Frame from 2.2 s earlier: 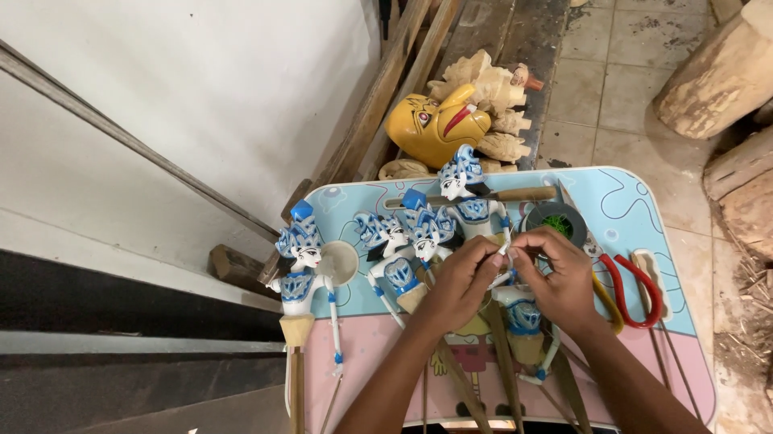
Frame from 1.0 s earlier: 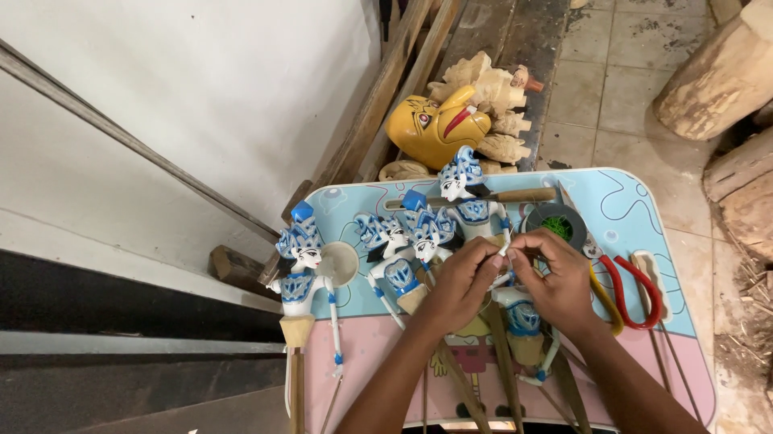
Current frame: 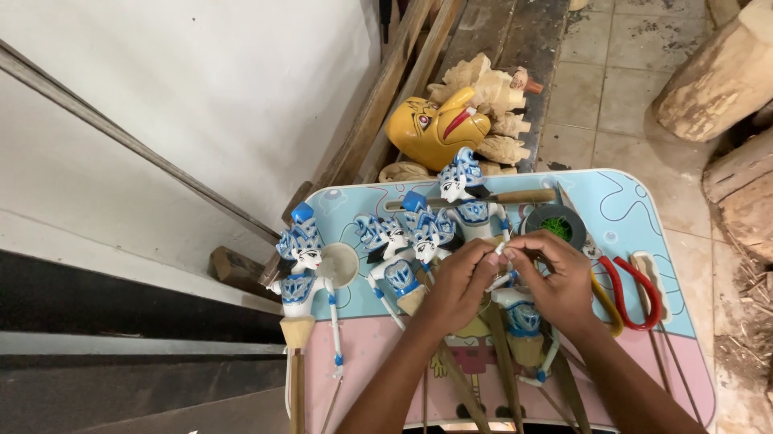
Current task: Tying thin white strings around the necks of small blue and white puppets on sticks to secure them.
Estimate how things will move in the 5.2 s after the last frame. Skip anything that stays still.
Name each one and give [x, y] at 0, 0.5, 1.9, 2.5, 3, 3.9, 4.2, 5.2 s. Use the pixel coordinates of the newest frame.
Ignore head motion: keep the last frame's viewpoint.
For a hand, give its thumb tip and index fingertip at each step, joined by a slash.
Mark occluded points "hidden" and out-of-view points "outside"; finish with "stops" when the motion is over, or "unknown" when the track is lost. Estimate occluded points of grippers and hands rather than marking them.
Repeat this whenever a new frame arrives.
white and blue puppet arm piece: [501, 250] [502, 250] [504, 252] [503, 253] [500, 258] [494, 265] stops
left hand: [494, 250]/[509, 265] [500, 250]/[512, 255] [502, 253]/[513, 252] [503, 254]/[511, 254] [497, 252]/[499, 243] [497, 250]/[496, 243] [493, 248]/[494, 245] [496, 252]/[498, 252]

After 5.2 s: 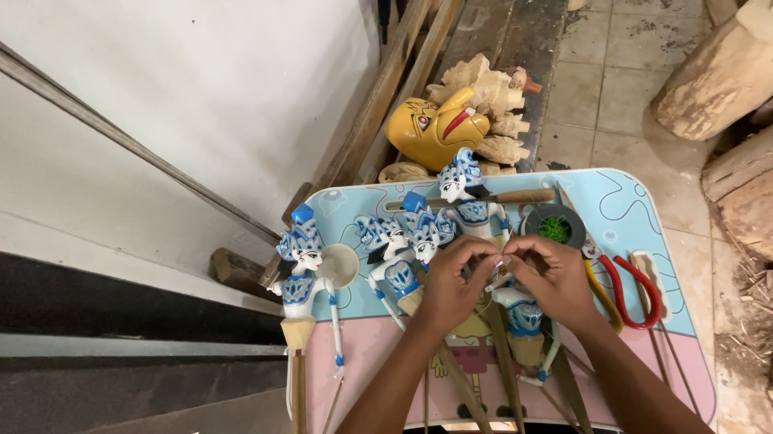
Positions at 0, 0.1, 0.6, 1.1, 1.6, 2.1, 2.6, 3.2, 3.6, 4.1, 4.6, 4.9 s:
white and blue puppet arm piece: [498, 268] [498, 264] [502, 258] [525, 243] [531, 241] [533, 238] [526, 242] [511, 249] [517, 244] [521, 242] [524, 243] [506, 262]
thin white string: hidden hidden hidden hidden hidden hidden hidden hidden [485, 263] [490, 265] [468, 262] [480, 256]
left hand: [497, 252]/[499, 252] [496, 253]/[497, 252] [479, 245]/[490, 250] [491, 263]/[503, 249] [515, 279]/[502, 267] [513, 267]/[509, 261] [460, 237]/[480, 220] [484, 244]/[486, 222] [476, 296]/[476, 274] [487, 287]/[484, 273] [459, 233]/[462, 225] [499, 259]/[504, 255]
right hand: [505, 253]/[501, 248] [509, 252]/[506, 247] [522, 247]/[521, 247] [549, 230]/[544, 229] [559, 228]/[554, 225] [564, 221]/[556, 223] [554, 230]/[553, 226] [534, 236]/[532, 232] [545, 226]/[538, 227] [548, 225]/[543, 227] [554, 228]/[548, 224] [514, 249]/[514, 244]

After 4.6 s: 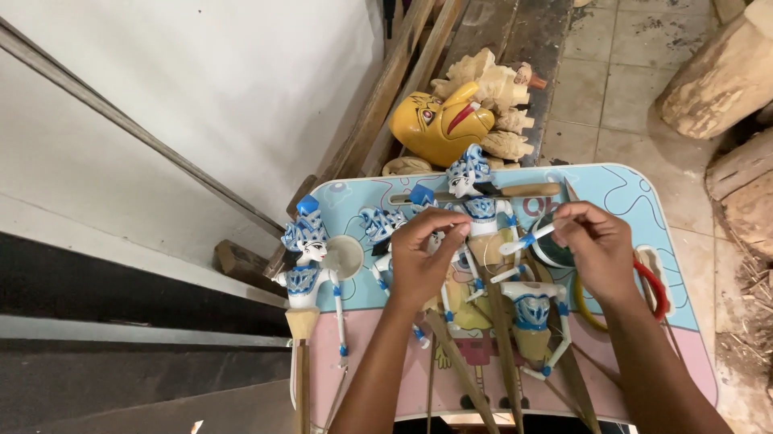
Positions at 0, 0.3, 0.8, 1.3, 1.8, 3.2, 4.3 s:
white and blue puppet arm piece: [529, 239] [511, 257] [510, 250] [509, 247] hidden [508, 262] [488, 276]
thin white string: [473, 256] [486, 250] [503, 241] [509, 244] [508, 254] [475, 239] [470, 244]
left hand: [465, 227]/[468, 219] [504, 253]/[509, 250] [497, 249]/[494, 247] [505, 252]/[502, 248] [508, 255]/[506, 230] [432, 221]/[436, 216] [418, 220]/[424, 219]
right hand: [560, 224]/[553, 220] [519, 244]/[519, 239] [521, 241]/[521, 239] [513, 246]/[517, 238] [512, 252]/[507, 245] [532, 248]/[526, 243] [512, 266]/[505, 259]

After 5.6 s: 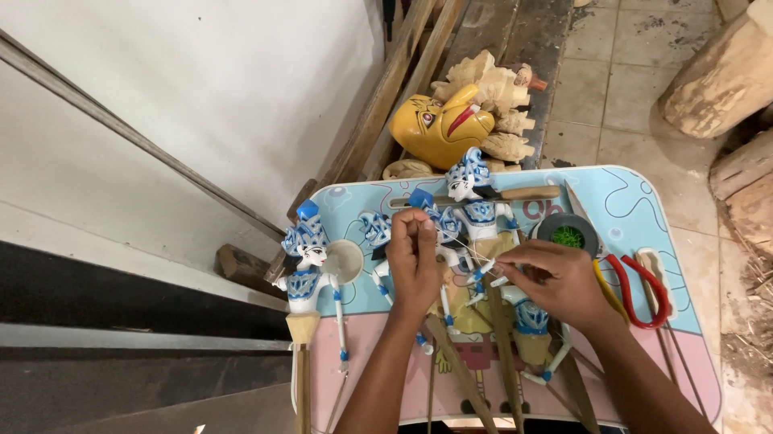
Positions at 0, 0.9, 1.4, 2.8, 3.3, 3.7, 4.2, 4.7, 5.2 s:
white and blue puppet arm piece: [481, 274] [481, 281] [496, 289] [485, 288] stops
thin white string: [466, 248] [468, 253] [473, 258] [481, 259] [494, 255] [487, 248] [482, 250] [484, 254] [484, 256]
left hand: [422, 222]/[429, 221] [432, 226]/[439, 226] [446, 231]/[452, 230] [462, 243]/[485, 227] [487, 258]/[483, 237] [482, 241]/[481, 233] [480, 245]/[478, 235] [482, 246]/[483, 238] [485, 256]/[485, 246]
right hand: [501, 260]/[491, 255] [505, 278]/[490, 265] [508, 265]/[495, 273] [494, 252]/[482, 245] [503, 238]/[495, 233] [497, 243]/[489, 238] [486, 252]/[477, 243] [487, 253]/[477, 255] [482, 253]/[470, 264]

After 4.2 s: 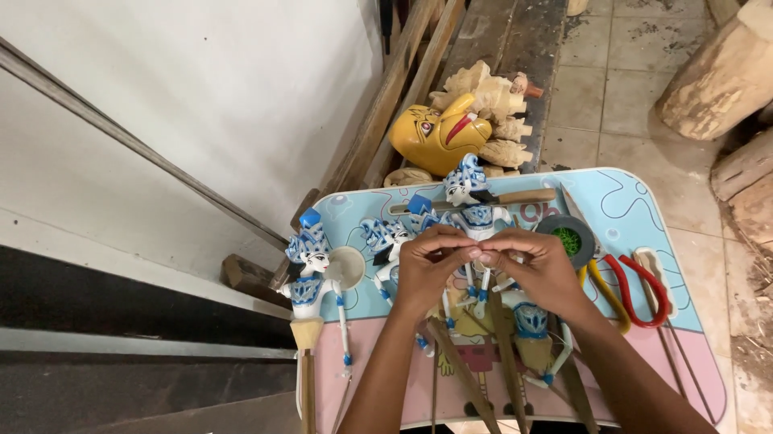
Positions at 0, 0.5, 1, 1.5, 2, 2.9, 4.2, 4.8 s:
thin white string: [478, 251] [480, 255] [480, 257] [473, 250] [467, 238] [474, 247] stops
left hand: [477, 247]/[474, 237] [478, 247]/[479, 239] [482, 257]/[481, 247] [465, 243]/[469, 242] [452, 233]/[457, 232] [468, 245]/[470, 244] [465, 243]/[468, 231] [470, 249]/[469, 250]
right hand: [482, 253]/[473, 244] [484, 254]/[474, 256] [478, 254]/[468, 265] [481, 242]/[472, 249] [477, 246]/[474, 238] stops

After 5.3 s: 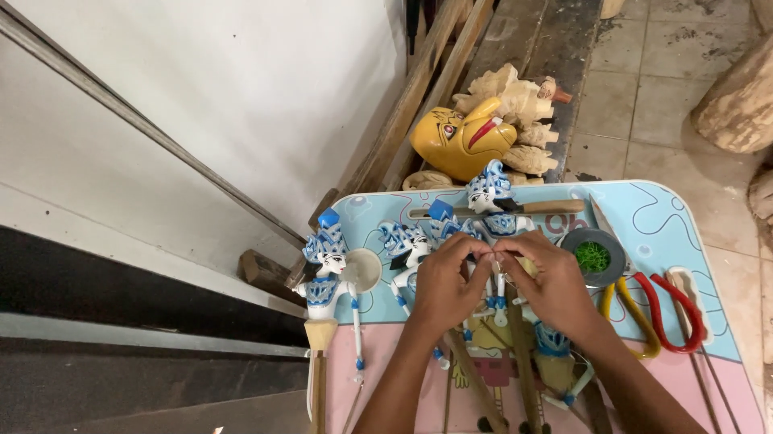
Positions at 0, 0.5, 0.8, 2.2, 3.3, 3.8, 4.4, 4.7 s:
white and blue puppet arm piece: [500, 298] [500, 298] [500, 299] [501, 298] [490, 289] [488, 295] [454, 267] hidden
thin white string: [495, 257] [495, 257] [497, 258] [490, 259] [486, 258] [493, 261] [498, 255] [512, 245]
left hand: [488, 254]/[491, 254] [489, 253]/[492, 247] [493, 256]/[500, 249] [475, 254]/[474, 251] [472, 251]/[479, 250] [454, 240]/[460, 245] [453, 238]/[458, 250] [469, 239]/[469, 254]
right hand: [501, 252]/[493, 241] [508, 256]/[494, 256] [510, 257]/[498, 253] [512, 293]/[498, 260] [507, 275]/[501, 273] [527, 266]/[519, 260] [542, 265]/[534, 261] [557, 253]/[548, 250]

